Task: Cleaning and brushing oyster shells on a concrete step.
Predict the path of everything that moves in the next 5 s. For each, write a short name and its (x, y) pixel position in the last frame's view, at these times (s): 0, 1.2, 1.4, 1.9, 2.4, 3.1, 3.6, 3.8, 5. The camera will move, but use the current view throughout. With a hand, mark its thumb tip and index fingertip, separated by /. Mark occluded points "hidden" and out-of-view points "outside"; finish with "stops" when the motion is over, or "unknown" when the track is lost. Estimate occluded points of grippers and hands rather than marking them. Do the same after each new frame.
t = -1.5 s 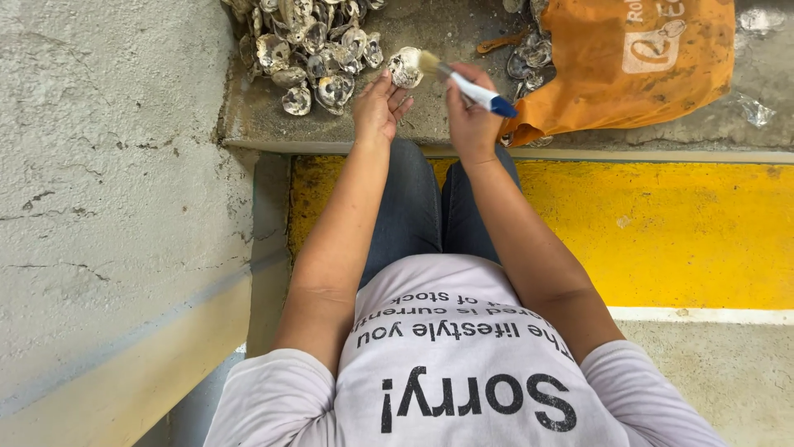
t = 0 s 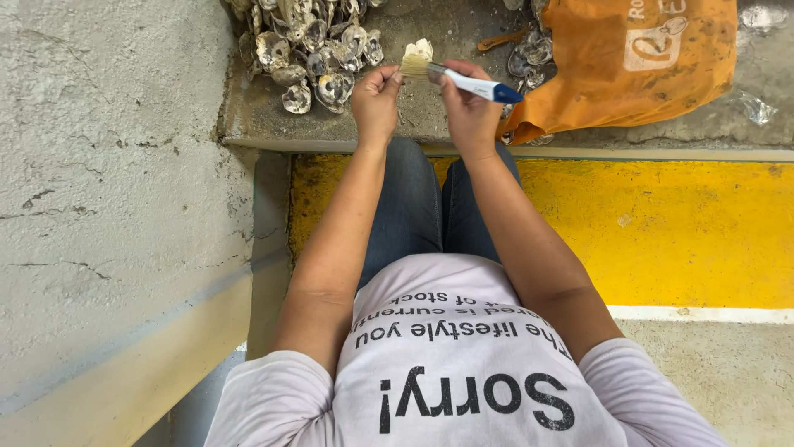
white oyster shell: (416, 60) (402, 69) (402, 65) (407, 65) (406, 67) (410, 67) (409, 66) (416, 58) (408, 72)
paintbrush with white and blue handle: (463, 81) (490, 58) (476, 60) (485, 72) (469, 88) (484, 85) (486, 77) (465, 80) (478, 63)
left hand: (399, 72)/(403, 65) (382, 81)/(387, 77) (382, 79)/(390, 77) (384, 77)/(391, 80) (383, 78)/(392, 81) (386, 75)/(396, 77) (389, 71)/(395, 74) (396, 72)/(401, 69) (389, 78)/(393, 73)
right hand: (443, 77)/(446, 64) (477, 49)/(478, 41) (459, 55)/(462, 44) (459, 74)/(462, 60) (452, 83)/(454, 71) (463, 81)/(466, 66) (466, 75)/(471, 59) (444, 76)/(446, 64) (460, 56)/(463, 46)

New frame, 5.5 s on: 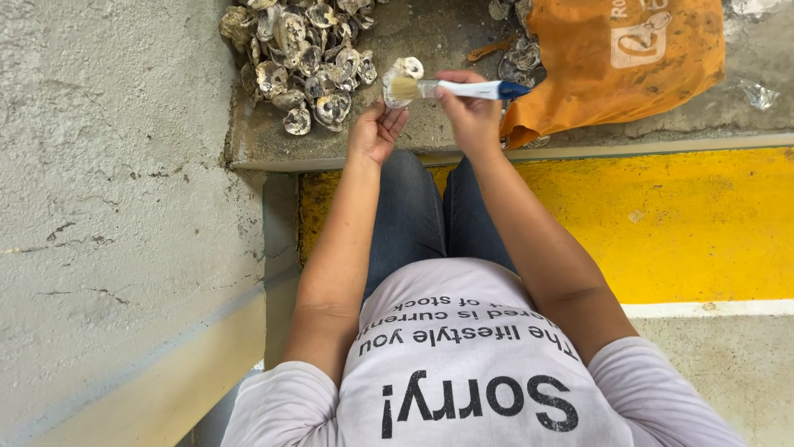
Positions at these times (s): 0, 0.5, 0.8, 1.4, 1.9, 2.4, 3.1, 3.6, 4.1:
paintbrush with white and blue handle: (459, 89) (474, 85) (461, 87) (460, 96) (441, 103) (474, 70) (464, 76) (450, 99) (474, 82)
left hand: (380, 99)/(389, 93) (379, 99)/(387, 97) (379, 94)/(382, 92) (373, 93)/(380, 91) (382, 87)/(388, 84) (396, 89)/(396, 82) (399, 88)/(399, 84) (401, 91)/(395, 77) (410, 99)/(363, 44)
right hand: (445, 84)/(447, 74) (453, 83)/(453, 71) (445, 83)/(445, 69) (440, 88)/(441, 75) (423, 102)/(424, 88) (456, 69)/(458, 58) (445, 75)/(447, 62) (432, 94)/(433, 80) (447, 81)/(449, 68)

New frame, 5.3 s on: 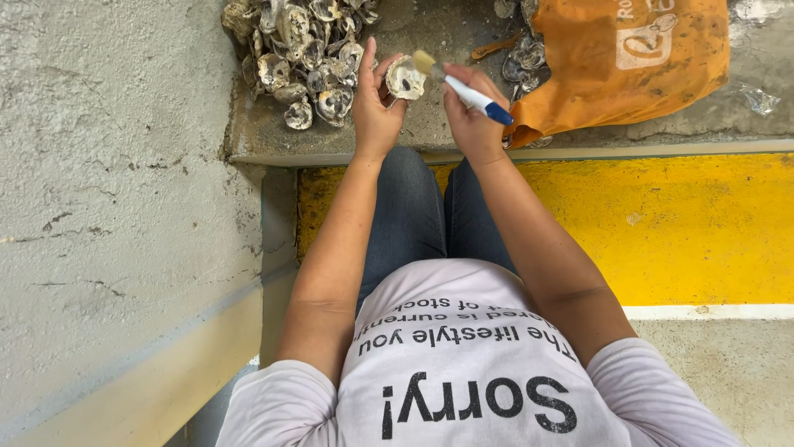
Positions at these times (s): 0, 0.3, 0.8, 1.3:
paintbrush with white and blue handle: (463, 91) (464, 94) (454, 89) (481, 83)
right hand: (445, 84)/(448, 71) (444, 87)/(446, 72) (436, 87)/(438, 72) (462, 79)/(465, 69)

